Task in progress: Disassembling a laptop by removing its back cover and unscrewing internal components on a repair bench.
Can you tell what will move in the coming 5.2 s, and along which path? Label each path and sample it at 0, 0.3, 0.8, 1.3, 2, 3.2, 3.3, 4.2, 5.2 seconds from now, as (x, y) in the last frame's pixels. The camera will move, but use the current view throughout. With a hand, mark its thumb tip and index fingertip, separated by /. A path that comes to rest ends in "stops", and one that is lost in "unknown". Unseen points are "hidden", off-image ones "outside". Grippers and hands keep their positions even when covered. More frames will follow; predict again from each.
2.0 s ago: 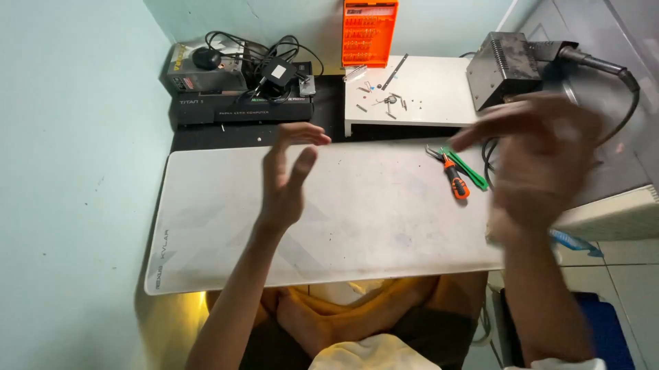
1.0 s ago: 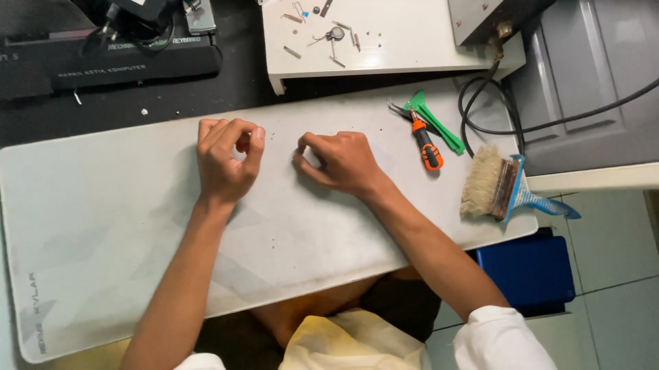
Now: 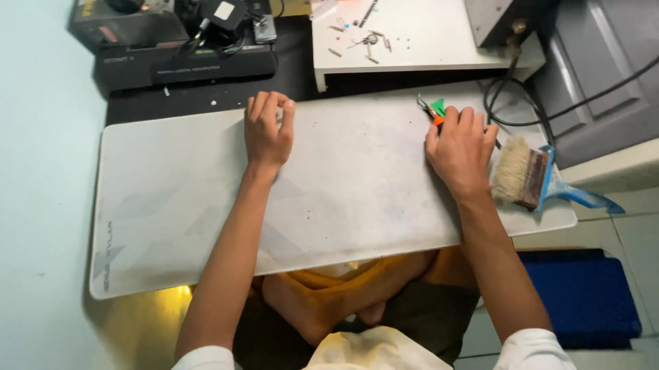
bunch of hand tools (orange screwdriver, green pry tool, tweezers): (438, 116) (442, 117) (440, 131) (447, 131) hidden (201, 151) (198, 152) (190, 164) (117, 300)
blue-handled paintbrush: (539, 179) (539, 179) (539, 179) (549, 172) (512, 183) (329, 125) (358, 109) (474, 160) (378, 76)
left hand: (289, 104)/(292, 111) (294, 108)/(290, 102) (293, 108)/(293, 102) (425, 149)/(419, 139) (421, 122)/(424, 97) (189, 144)/(171, 108) (188, 145)/(170, 111) (176, 155)/(156, 123) (116, 295)/(91, 256)
right hand: (435, 126)/(451, 114) (444, 128)/(455, 120) (441, 137)/(464, 109) (569, 200)/(577, 173) (535, 185)/(564, 157) (345, 132)/(337, 113) (358, 119)/(353, 109) (467, 166)/(478, 161) (382, 92)/(391, 89)

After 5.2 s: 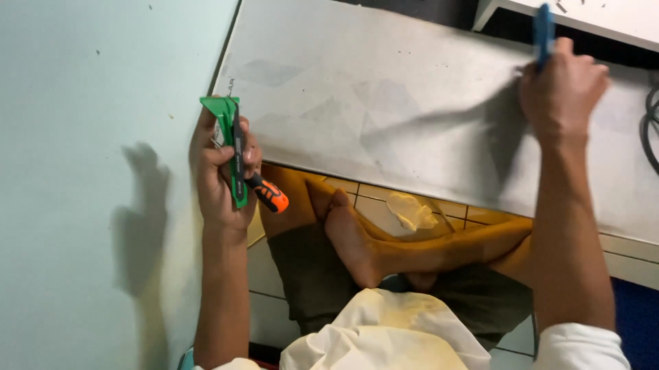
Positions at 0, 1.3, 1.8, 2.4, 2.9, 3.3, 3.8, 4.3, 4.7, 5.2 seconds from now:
bunch of hand tools (orange screwdriver, green pry tool, tweezers): (238, 156) (341, 232) (338, 241) (331, 250) (294, 226) (321, 120) (301, 79) (270, 125) (275, 140) (306, 107)
blue-handled paintbrush: (542, 43) outside outside (355, 67) (381, 133) (501, 25) outside outside outside outside
left hand: (233, 153)/(221, 105) (334, 226)/(337, 189) (328, 237)/(334, 198) (332, 244)/(339, 207) (303, 220)/(297, 176) (335, 98)/(336, 58) (319, 54)/(321, 13) (264, 104)/(265, 56) (254, 120)/(259, 74) (296, 80)/(296, 28)
right hand: (542, 60)/(556, 59) (438, 5)/(440, 14) outside (344, 75)/(336, 54) (386, 151)/(388, 129) (477, 37)/(503, 7) outside outside outside outside

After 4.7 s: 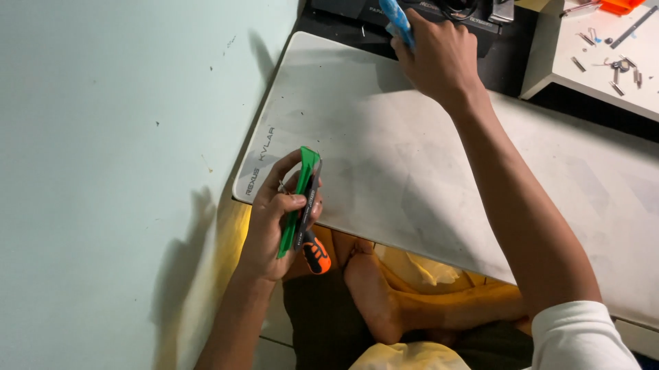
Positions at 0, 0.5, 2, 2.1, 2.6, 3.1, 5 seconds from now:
bunch of hand tools (orange screwdriver, green pry tool, tweezers): (305, 208) (342, 181) (414, 114) (414, 114) (414, 114) (433, 83) hidden
blue-handled paintbrush: (397, 23) (525, 83) (536, 158) (539, 161) (552, 172) (554, 172) hidden
left hand: (298, 204)/(306, 154) (353, 176)/(355, 121) (361, 30)/(359, 36) (433, 35)/(431, 41) (576, 52)/(566, 59) (444, 109)/(434, 88) (454, 331)/(479, 318)
right hand: (406, 34)/(412, 28) (524, 76)/(531, 57) (539, 135)/(519, 137) (539, 138)/(522, 139) (547, 148)/(528, 148) (539, 144)/(523, 140) outside

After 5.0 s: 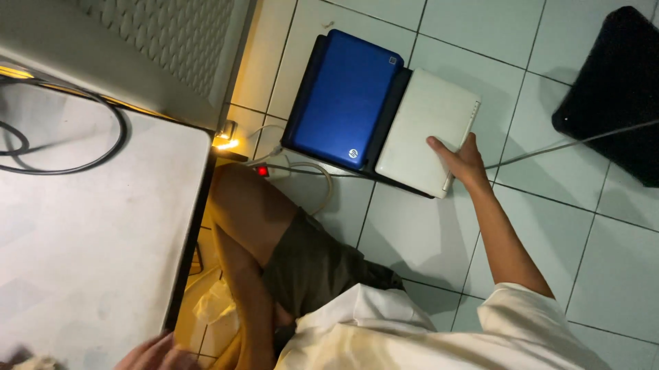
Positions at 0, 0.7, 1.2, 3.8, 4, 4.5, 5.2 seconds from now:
white Acer netbook: (427, 134) (432, 147) (304, 257) outside stops
blue HP netbook: (346, 99) (346, 99) (346, 99) (195, 286) outside outside outside
left hand: (212, 361)/(199, 336) (369, 203)/(360, 191) (286, 305)/(280, 257) outside outside outside outside
right hand: (424, 133)/(457, 132) (437, 149)/(463, 144) (347, 227)/(334, 168) (208, 298)/(179, 227) outside outside outside

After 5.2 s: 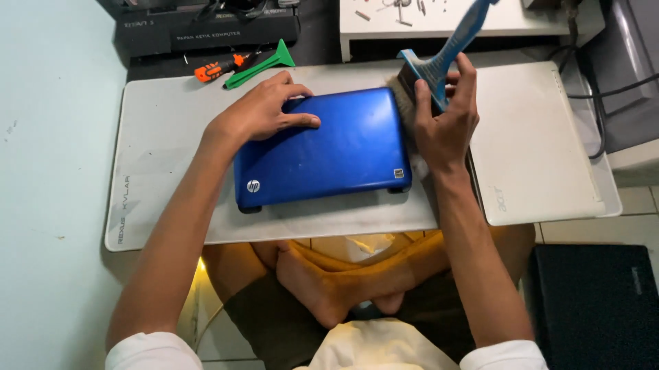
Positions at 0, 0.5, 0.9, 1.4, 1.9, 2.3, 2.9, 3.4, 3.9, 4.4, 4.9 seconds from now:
blue-handled paintbrush: (430, 77) (426, 73) (426, 61) (435, 81) (435, 81) (435, 81) (423, 82) (433, 78) (414, 78) stops
white Acer netbook: (535, 142) (535, 142) (535, 142) (520, 140) (557, 144) (551, 150) stops
blue HP netbook: (321, 147) (315, 149) (315, 149) (315, 149) (315, 149) (315, 149) (311, 141) (312, 138) (304, 125) (305, 135) (310, 136)
blue laptop back cover: hidden hidden hidden hidden hidden hidden hidden hidden (304, 120) (305, 133) (310, 134)
left hand: (318, 125)/(308, 102) (288, 87)/(287, 92) (286, 81)/(280, 87) (289, 84)/(281, 90) (286, 82)/(281, 87) (286, 82)/(282, 91) (294, 84)/(271, 99) (311, 116)/(269, 95) (286, 146)/(281, 141) (300, 184)/(310, 145) (324, 159)/(321, 127)
right hand: (422, 82)/(450, 55) (431, 90)/(455, 48) (435, 88)/(465, 45) (525, 152)/(593, 154) (592, 150)/(636, 172) (474, 121)/(518, 100) (395, 90)/(449, 76) (404, 69)/(444, 75) (414, 71)/(436, 71) (412, 72)/(444, 72) (396, 79)/(408, 65)

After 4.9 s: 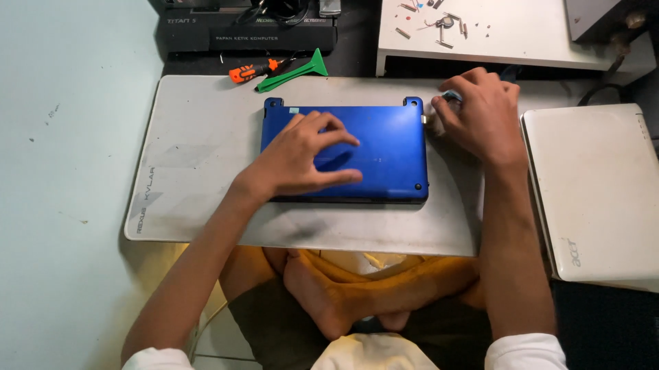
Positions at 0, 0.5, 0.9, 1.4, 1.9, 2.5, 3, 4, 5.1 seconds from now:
blue-handled paintbrush: (451, 103) (491, 104) stops
blue HP netbook: (345, 152) (347, 151) (339, 153) (340, 155) (342, 155) (349, 168) stops
blue laptop back cover: (345, 150) (347, 150) (341, 154) (344, 156) (346, 157) (355, 156) (368, 111) (373, 44) (366, 61)
left hand: (357, 176)/(356, 144) (378, 112)/(368, 112) (370, 110)/(364, 115) (371, 112)/(364, 116) (373, 110)/(366, 118) (346, 79)/(345, 89) (255, 42)/(295, 53) (301, 51)/(289, 86) (295, 55)/(301, 81)
right hand: (433, 103)/(446, 91) (433, 108)/(427, 103) (406, 107)/(426, 111) (416, 106)/(435, 119) (413, 102)/(435, 117) (423, 94)/(433, 107) (458, 79)/(444, 70) (461, 77)/(433, 103) unknown

